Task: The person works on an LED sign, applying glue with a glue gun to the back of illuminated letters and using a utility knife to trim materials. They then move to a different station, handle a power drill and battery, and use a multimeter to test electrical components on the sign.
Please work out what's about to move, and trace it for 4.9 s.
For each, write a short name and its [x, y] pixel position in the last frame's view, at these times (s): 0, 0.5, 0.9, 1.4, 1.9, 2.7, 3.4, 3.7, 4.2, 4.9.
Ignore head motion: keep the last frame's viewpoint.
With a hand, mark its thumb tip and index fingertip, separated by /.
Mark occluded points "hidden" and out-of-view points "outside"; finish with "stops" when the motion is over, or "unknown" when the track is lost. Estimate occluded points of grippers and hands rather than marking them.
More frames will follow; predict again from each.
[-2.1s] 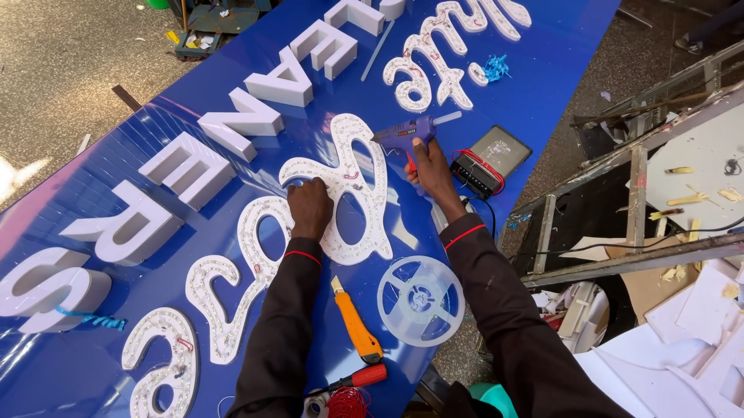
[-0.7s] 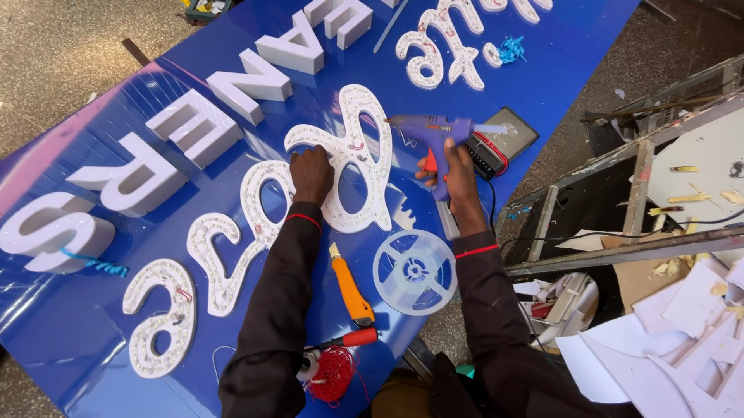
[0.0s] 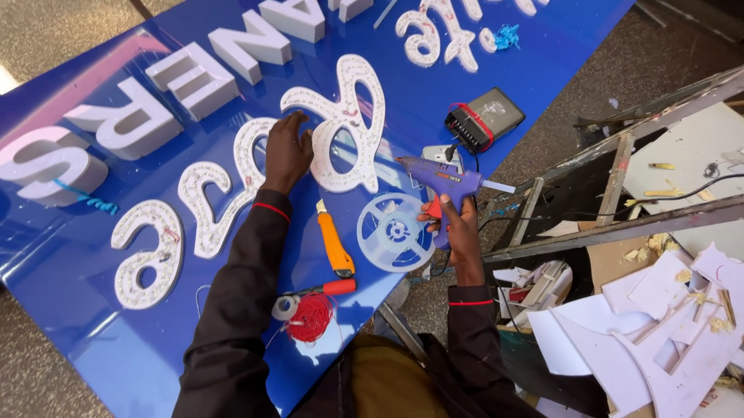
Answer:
purple glue gun: [446, 182] [434, 207] [444, 222] [411, 254] [466, 234] [389, 228] [398, 237] stops
left hand: [306, 132]/[308, 118] [287, 188]/[279, 170] [262, 219]/[259, 210] [306, 263]/[300, 254] [308, 254]/[307, 246] [333, 226]/[337, 224] [372, 259]/[376, 254] [405, 278]/[408, 273] [426, 285]/[433, 280] [340, 249]/[363, 250]
right hand: [445, 196]/[443, 186] [428, 225]/[431, 208] [434, 245]/[444, 219] [408, 287]/[421, 241] [451, 261]/[482, 230] [395, 253]/[391, 228] [400, 277]/[391, 277] [414, 289]/[407, 292] [425, 286]/[406, 273] [408, 274]/[405, 268]

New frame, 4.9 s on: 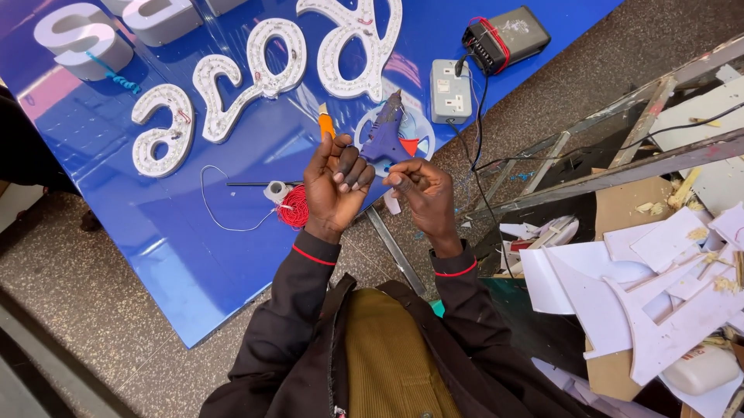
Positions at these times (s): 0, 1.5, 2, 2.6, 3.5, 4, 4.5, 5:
orange utility knife: [327, 125] [327, 125] [327, 125] [327, 125] [327, 125] [327, 125] [322, 125] [414, 144]
left hand: [329, 138]/[349, 140] [405, 158]/[417, 155] [427, 182]/[437, 179] [412, 87]/[435, 97] [425, 100]/[467, 105] [395, 168]/[394, 155] [328, 132]/[306, 111] [416, 148]/[427, 138]
right hand: [392, 174]/[392, 171] [410, 182]/[404, 174] [481, 137]/[490, 101] [455, 136]/[449, 128] [506, 163]/[502, 150] [417, 180]/[409, 173] [369, 159]/[357, 157] [427, 147]/[400, 146]

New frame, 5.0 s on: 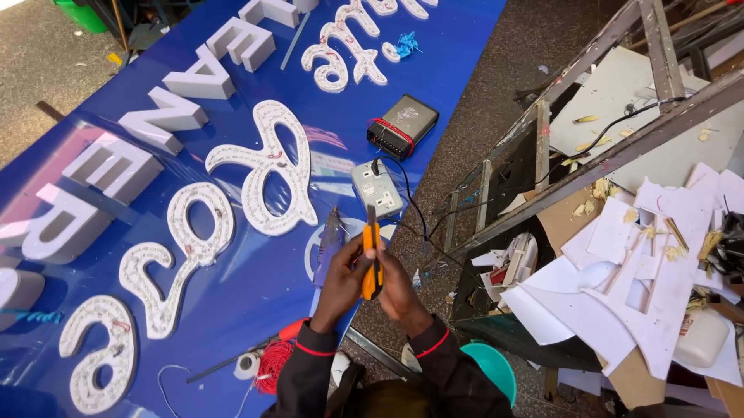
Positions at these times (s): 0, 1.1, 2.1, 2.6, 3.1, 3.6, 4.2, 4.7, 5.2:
orange utility knife: [372, 255] [371, 254] [284, 320] [313, 286] [318, 305] [329, 287] [307, 283] [322, 270] [304, 264]
red-handled screwdriver: [284, 334] [284, 334] [274, 343] [304, 294] [306, 322] [321, 303] [296, 301] [310, 285] [293, 275]
solder wire spool: [246, 366] [246, 366] [262, 362] [231, 353] [268, 341] [297, 331] [258, 304] [281, 298] [271, 287]
left hand: [373, 247]/[379, 231] [350, 258]/[356, 242] [283, 374]/[281, 343] [266, 339]/[252, 332] [297, 316]/[284, 315] [322, 335]/[305, 306] [258, 303]/[269, 277] [286, 302]/[283, 274] [273, 287]/[280, 286]
right hand: [382, 240]/[357, 247] [369, 259]/[363, 234] [304, 326]/[307, 307] [321, 295]/[322, 285] [303, 333]/[309, 317] [322, 312]/[326, 291] [297, 306]/[296, 288] [312, 291]/[312, 273] [294, 284]/[294, 259]

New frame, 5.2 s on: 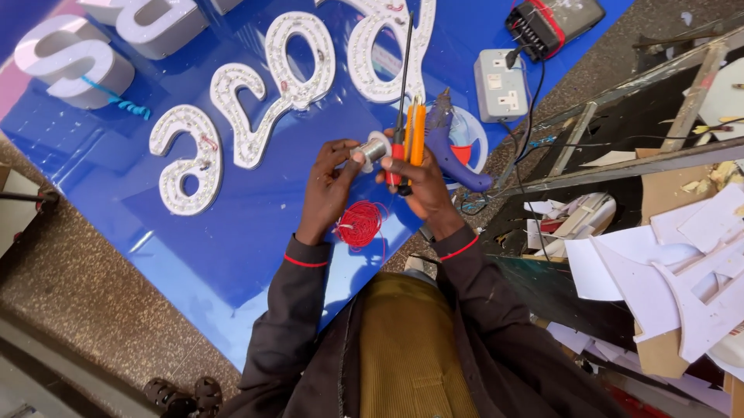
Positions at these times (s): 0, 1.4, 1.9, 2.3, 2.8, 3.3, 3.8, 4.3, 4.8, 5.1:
orange utility knife: [417, 137] [515, 134] [522, 163] [424, 146] [386, 178] [374, 226] [374, 226] [374, 226] hidden hidden
red-handled screwdriver: [398, 146] [492, 136] [498, 167] [408, 154] [375, 142] [359, 185] stops
solder wire spool: [373, 151] [462, 135] [471, 162] [382, 161] [369, 164] [341, 185] stops
left hand: [362, 155]/[366, 157] [371, 160]/[379, 150] [399, 162]/[405, 156] [319, 185]/[323, 176] [200, 246]/[208, 231] [160, 246]/[172, 235] [71, 128]/[79, 115] outside [172, 32]/[194, 38] outside
right hand: [382, 160]/[384, 135] [471, 138]/[480, 121] [477, 163]/[481, 148] [385, 156]/[399, 136] [387, 188]/[402, 160] [334, 219]/[344, 203] [124, 149]/[135, 130] outside [134, 37]/[152, 34] outside

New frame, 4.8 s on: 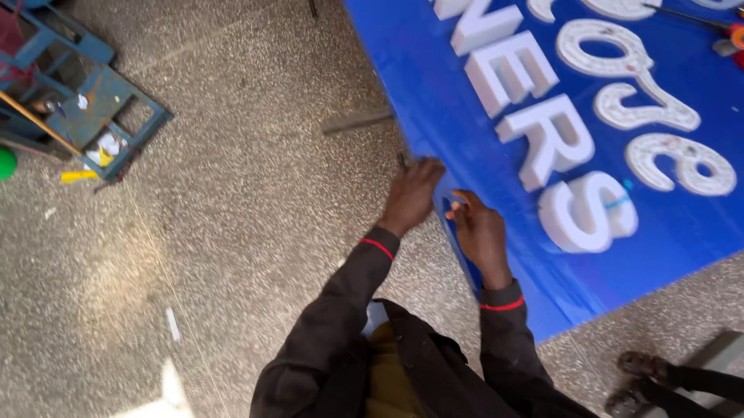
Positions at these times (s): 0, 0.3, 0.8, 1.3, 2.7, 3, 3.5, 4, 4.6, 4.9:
left hand: [429, 188]/[446, 170] [404, 184]/[420, 167] [338, 131]/[343, 128] [346, 116]/[356, 110] outside outside outside outside outside outside
right hand: [455, 207]/[451, 194] [423, 167]/[425, 155] [346, 132]/[344, 125] [362, 116]/[362, 111] outside outside outside outside outside outside

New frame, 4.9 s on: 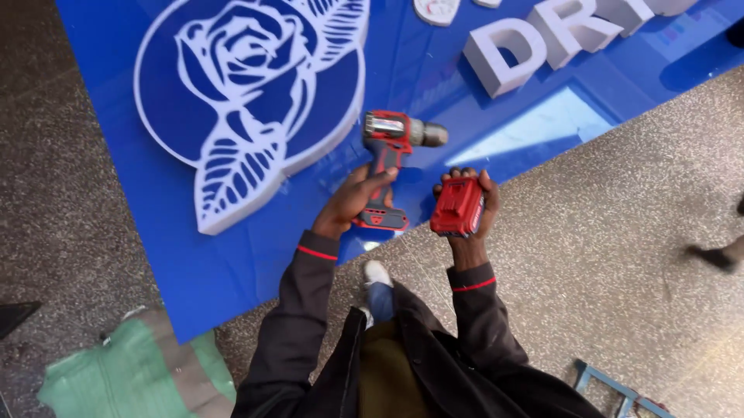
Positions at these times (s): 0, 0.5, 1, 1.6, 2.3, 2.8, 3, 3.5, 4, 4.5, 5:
red cordless drill: [388, 151] [382, 150] [373, 145] stops
red drill battery: [458, 206] [403, 195] [258, 178] [143, 202] [99, 100] [104, 31] [103, 6] [114, 4] stops
red and black wire bundle: hidden hidden hidden [60, 159] outside outside outside outside outside outside outside
left hand: [398, 170]/[392, 187] [316, 114]/[326, 106] outside [60, 170]/[70, 174] outside outside outside outside outside outside outside
right hand: [486, 176]/[468, 178] [387, 131]/[373, 130] [118, 108]/[112, 107] outside outside outside outside outside outside outside outside

